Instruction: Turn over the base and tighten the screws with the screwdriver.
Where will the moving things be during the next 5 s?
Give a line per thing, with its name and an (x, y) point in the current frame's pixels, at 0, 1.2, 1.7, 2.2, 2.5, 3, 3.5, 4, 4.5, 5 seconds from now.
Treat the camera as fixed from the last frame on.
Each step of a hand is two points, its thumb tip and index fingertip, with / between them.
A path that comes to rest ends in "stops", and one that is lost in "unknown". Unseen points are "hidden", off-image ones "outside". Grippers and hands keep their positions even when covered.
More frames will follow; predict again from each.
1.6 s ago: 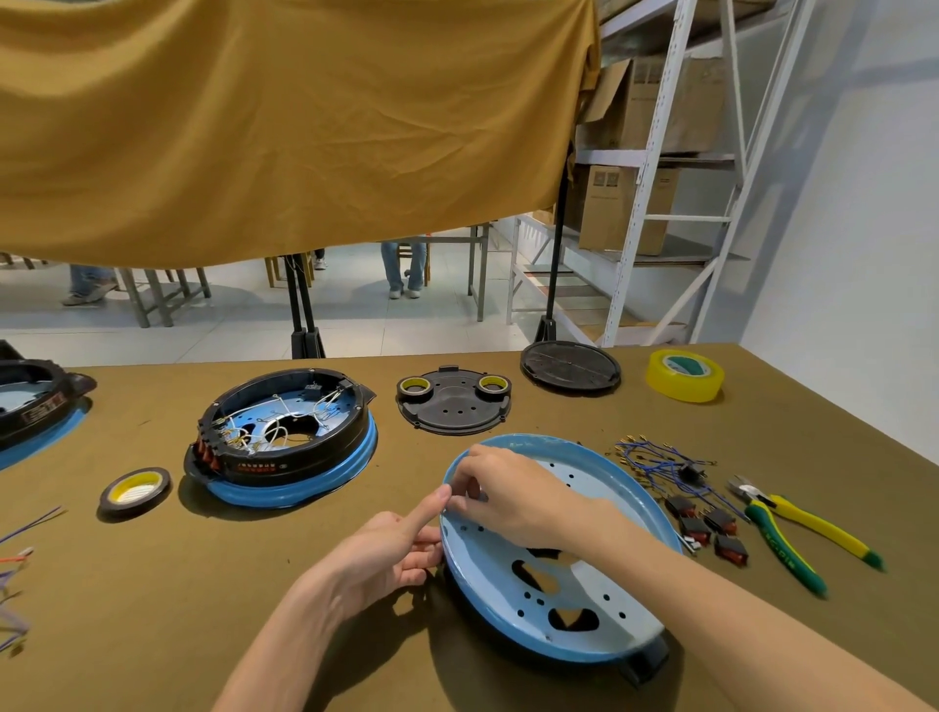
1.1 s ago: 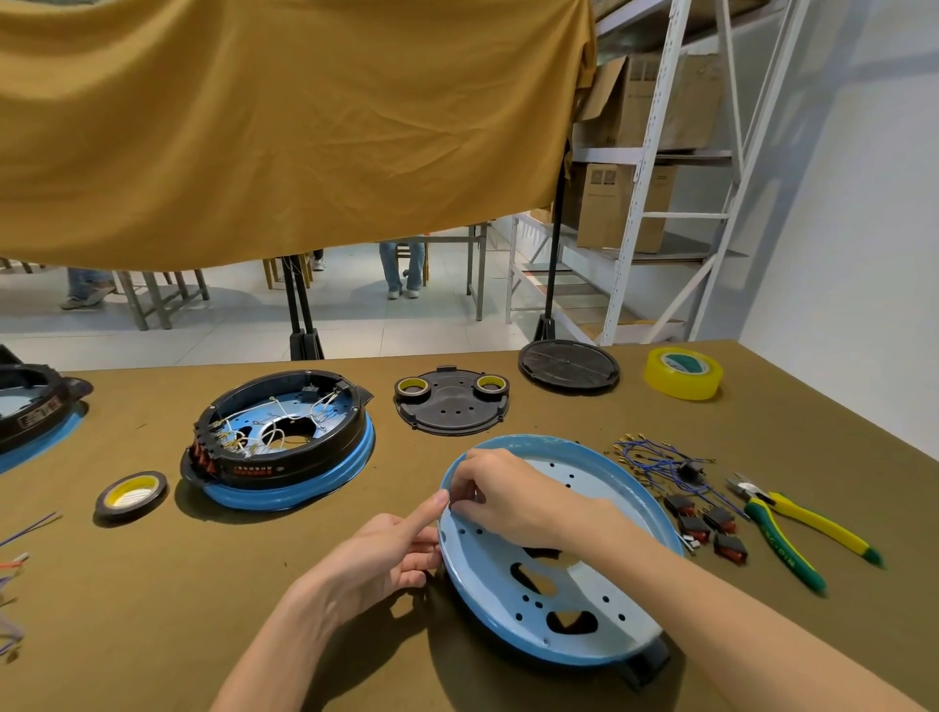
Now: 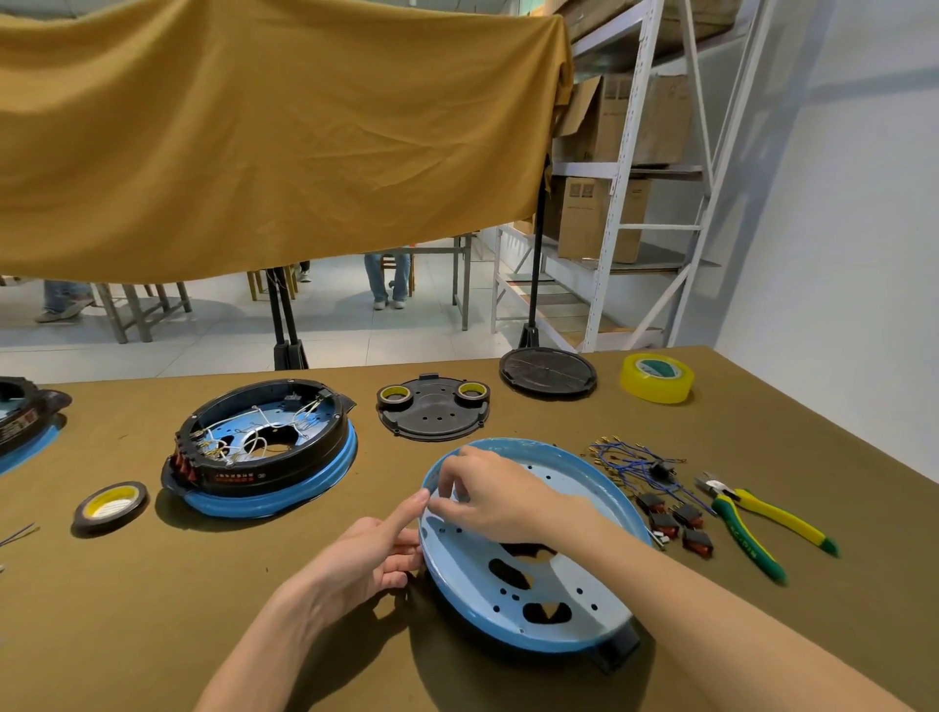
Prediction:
round blue and black base: (534, 549) (496, 518) (507, 519) (506, 520) (510, 522) (526, 532) stops
gray-handled screwdriver: hidden (568, 409) (505, 419) (467, 420) (437, 416) (441, 429) (442, 433) (442, 435) (446, 443) (440, 444)
left hand: (431, 493)/(441, 543) (405, 488)/(400, 519) (415, 491)/(415, 523) (414, 490)/(417, 524) (415, 491)/(414, 524) (419, 495)/(424, 560) (416, 501)/(423, 564) (417, 500)/(423, 570) stops
right hand: (427, 495)/(447, 496) (581, 409)/(588, 410) (517, 367)/(524, 407) (466, 370)/(482, 407) (419, 374)/(438, 383) (414, 383)/(423, 373) (407, 396)/(436, 383) (453, 417)/(425, 415) (404, 399)/(435, 401) (423, 428)/(401, 367)

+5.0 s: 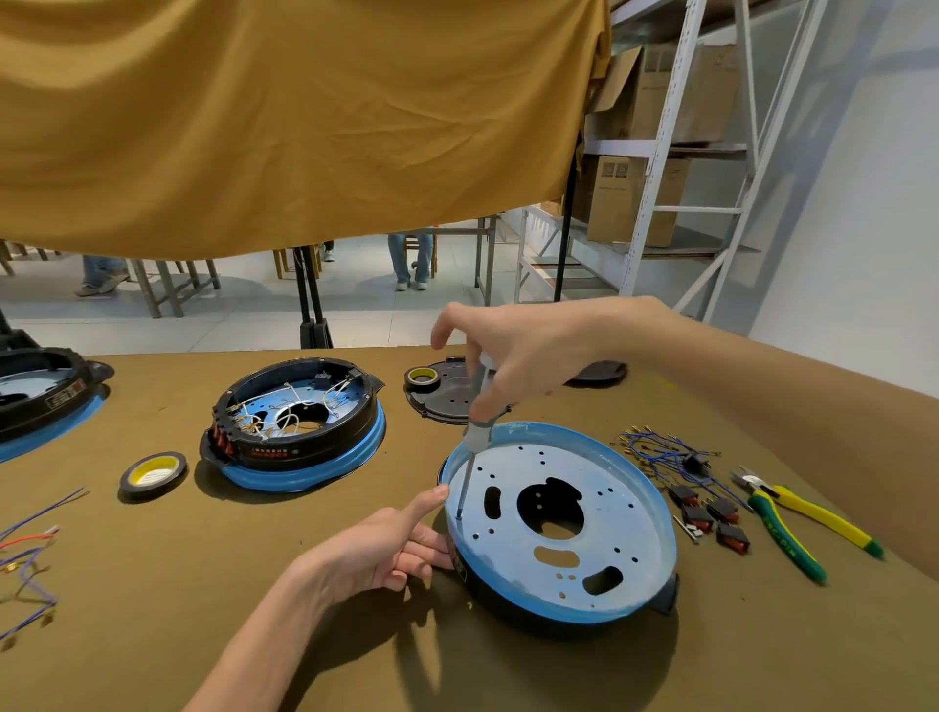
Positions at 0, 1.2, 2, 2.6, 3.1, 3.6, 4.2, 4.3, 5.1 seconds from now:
right hand: (461, 412)/(438, 349) (448, 381)/(461, 355) (443, 385)/(451, 348) (435, 407)/(426, 353) (446, 401)/(460, 382) (472, 421)/(464, 396) (460, 428)/(465, 410) (461, 427)/(475, 412) (474, 422)/(480, 404)

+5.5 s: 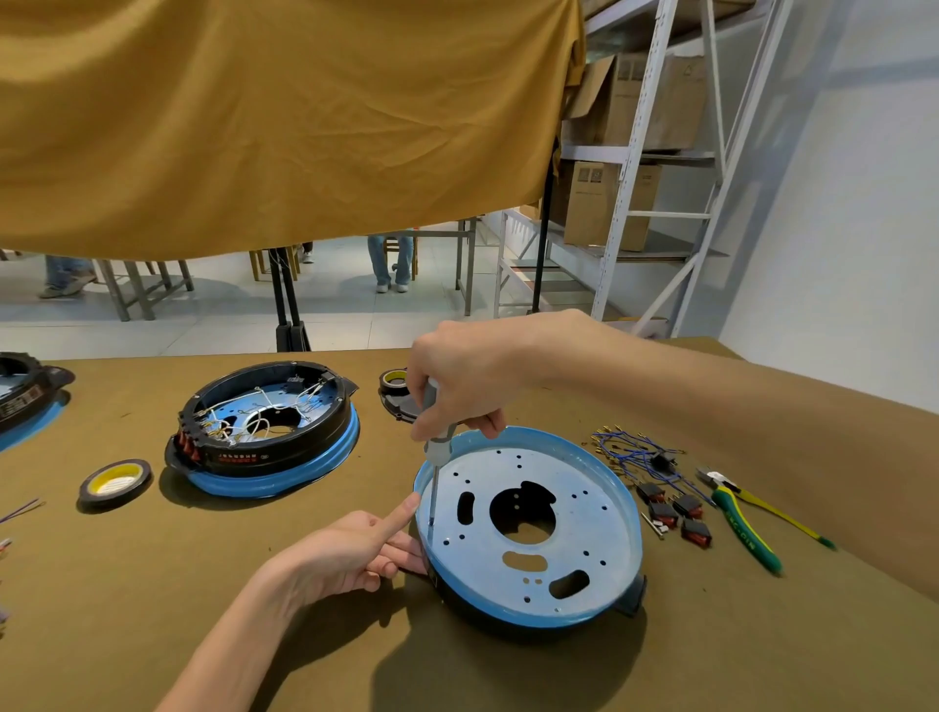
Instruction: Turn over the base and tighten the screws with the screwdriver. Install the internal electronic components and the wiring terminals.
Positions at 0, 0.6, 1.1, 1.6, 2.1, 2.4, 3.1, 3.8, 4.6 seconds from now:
round blue and black base: (528, 529) (528, 528) (528, 529) (513, 520) (489, 471) (468, 411) (467, 504) stops
gray-handled screwdriver: (439, 442) (425, 416) (453, 418) (602, 403) (668, 501) (642, 496) (658, 513) stops
left hand: (420, 491)/(425, 556) (419, 491)/(424, 556) (420, 491)/(424, 555) (412, 474)/(420, 545) (416, 431)/(416, 443) (480, 450)/(463, 362) (516, 537)/(510, 520) (529, 538)/(515, 513) (477, 483)/(491, 483)
right hand: (410, 424)/(443, 414) (436, 431)/(440, 411) (435, 431)/(445, 413) (521, 370)/(524, 362) (600, 485)/(619, 481) (583, 482)/(592, 482) (570, 461)/(574, 461) (648, 512)/(645, 514) (659, 518)/(660, 519)

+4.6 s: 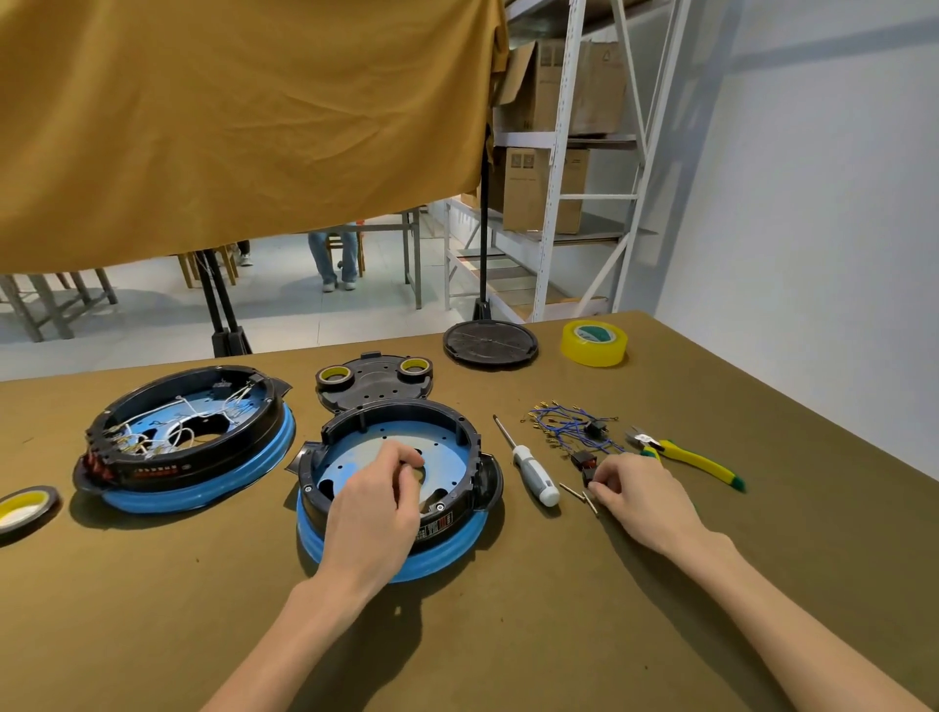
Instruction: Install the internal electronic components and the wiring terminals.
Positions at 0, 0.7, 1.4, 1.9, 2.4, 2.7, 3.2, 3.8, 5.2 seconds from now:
round blue and black base: (398, 489) (378, 510) (434, 476) (433, 476) (434, 477) (432, 479) (435, 485) (435, 437) (428, 479)
left hand: (408, 468)/(421, 466) (442, 493)/(428, 503) (470, 504)/(465, 489) (466, 507)/(461, 488) (466, 509)/(461, 487) (464, 510)/(460, 490) (464, 539)/(447, 513) (450, 531)/(433, 513) (453, 534)/(445, 497)
right hand: (589, 482)/(591, 483) (445, 421)/(437, 419) (473, 474)/(461, 471) (477, 484)/(458, 485) (477, 488)/(463, 488) (477, 480)/(464, 480) (476, 474)/(468, 478) (476, 470)/(465, 471) (466, 500)/(449, 492)

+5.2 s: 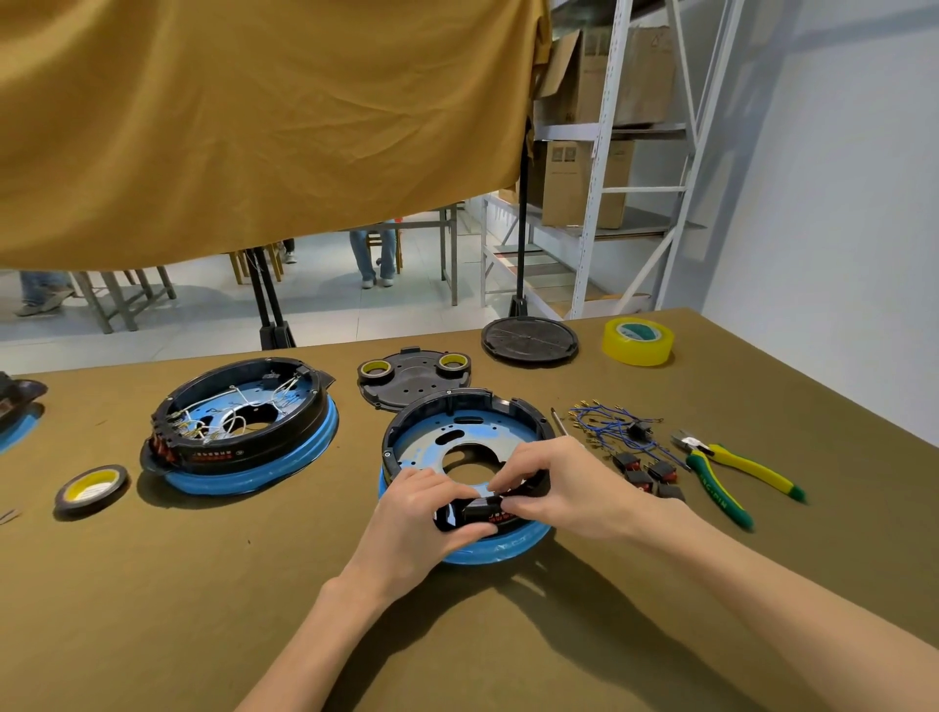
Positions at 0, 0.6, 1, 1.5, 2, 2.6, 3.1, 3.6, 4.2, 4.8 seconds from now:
round blue and black base: (468, 474) (467, 475) (465, 475) (467, 474) (470, 474) (468, 473) (490, 435) (481, 449) (498, 514) (502, 522)
long silver screw: hidden hidden hidden hidden hidden hidden (572, 458) (495, 398) (433, 448) (411, 461)
left hand: (493, 530)/(484, 493) (492, 529)/(483, 492) (490, 530)/(480, 494) (495, 525)/(491, 487) (497, 522)/(497, 494) (506, 522)/(499, 497) (472, 419)/(462, 418) (453, 406)/(409, 384) (410, 433)/(426, 474) (404, 444)/(427, 494)
right hand: (506, 496)/(488, 488) (502, 485)/(491, 483) (494, 495)/(482, 490) (508, 506)/(493, 498) (580, 491)/(599, 464) (641, 504)/(637, 499) (586, 453)/(565, 456) (516, 400)/(479, 390) (437, 438)/(430, 441) (413, 449)/(404, 454)

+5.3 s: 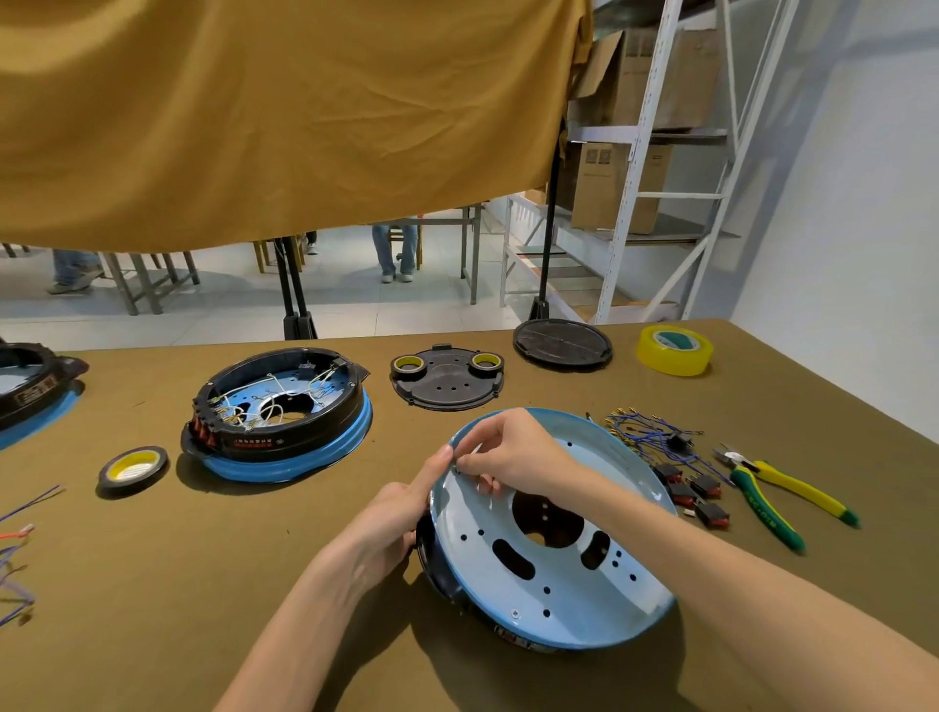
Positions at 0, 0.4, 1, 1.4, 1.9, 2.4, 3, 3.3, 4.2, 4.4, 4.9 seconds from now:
round blue and black base: (549, 530) (552, 533) (550, 533) (551, 533) (549, 533) (551, 533) (551, 534) (552, 533) (492, 509) (499, 510) (508, 508)
gray-handled screwdriver: (590, 420) (590, 420) (590, 420) (590, 420) (590, 420) (590, 420) (590, 420) (590, 420) (615, 459) (616, 447) (548, 432)
long silver screw: (455, 464) hidden hidden hidden hidden hidden hidden hidden (416, 467) stops
left hand: (454, 449)/(468, 495) (458, 453)/(469, 503) (456, 457)/(467, 504) (454, 456)/(465, 502) (454, 458)/(463, 501) (456, 459)/(461, 504) (456, 458)/(463, 504) (456, 458)/(463, 502) (408, 445)/(418, 466) (412, 450)/(425, 475) (408, 442)/(443, 479)
right hand: (462, 459)/(456, 463) (455, 464)/(463, 467) (455, 467)/(451, 470) (451, 464)/(456, 468) (457, 468)/(453, 475) (458, 470)/(443, 471) (457, 471)/(448, 472) (444, 466)/(459, 467) (604, 462)/(633, 466) (623, 448)/(636, 458) (550, 431)/(548, 440)

